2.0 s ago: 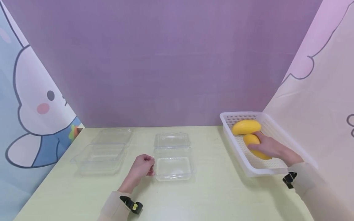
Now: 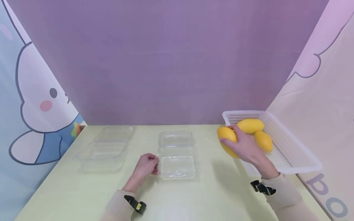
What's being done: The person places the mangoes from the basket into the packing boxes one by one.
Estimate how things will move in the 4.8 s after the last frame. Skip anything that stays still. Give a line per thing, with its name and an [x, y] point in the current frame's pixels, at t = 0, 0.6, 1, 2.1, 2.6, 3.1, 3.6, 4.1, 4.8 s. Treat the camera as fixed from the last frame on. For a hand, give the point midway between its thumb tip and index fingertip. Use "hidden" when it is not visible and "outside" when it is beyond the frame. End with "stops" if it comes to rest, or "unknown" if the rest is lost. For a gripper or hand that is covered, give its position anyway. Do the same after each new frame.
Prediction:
yellow mango: [228, 142] [212, 142] [200, 145] [181, 156] [176, 161] [173, 163] stops
right hand: [223, 133] [207, 134] [196, 137] [176, 150] [171, 156] [169, 159] [168, 158] [173, 156] [187, 152]

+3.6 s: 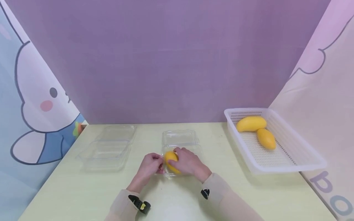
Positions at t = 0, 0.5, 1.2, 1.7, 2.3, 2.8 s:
right hand: [170, 157] [175, 155] [189, 151] [205, 139] [225, 126] [235, 119]

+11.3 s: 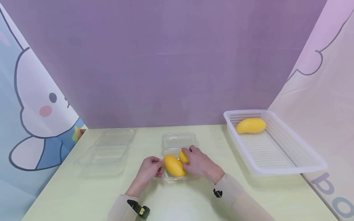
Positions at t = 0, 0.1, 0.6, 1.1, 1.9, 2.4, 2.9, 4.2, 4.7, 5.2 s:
right hand: [182, 157] [183, 158] [185, 160] [189, 150] [198, 141] [197, 144] [198, 140] [199, 127] [201, 124] [202, 129]

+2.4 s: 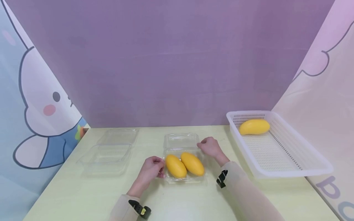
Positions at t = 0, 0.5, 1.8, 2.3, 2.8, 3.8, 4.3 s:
right hand: [199, 145] [200, 140] [202, 127] [203, 125] [204, 130] [205, 151] [203, 156]

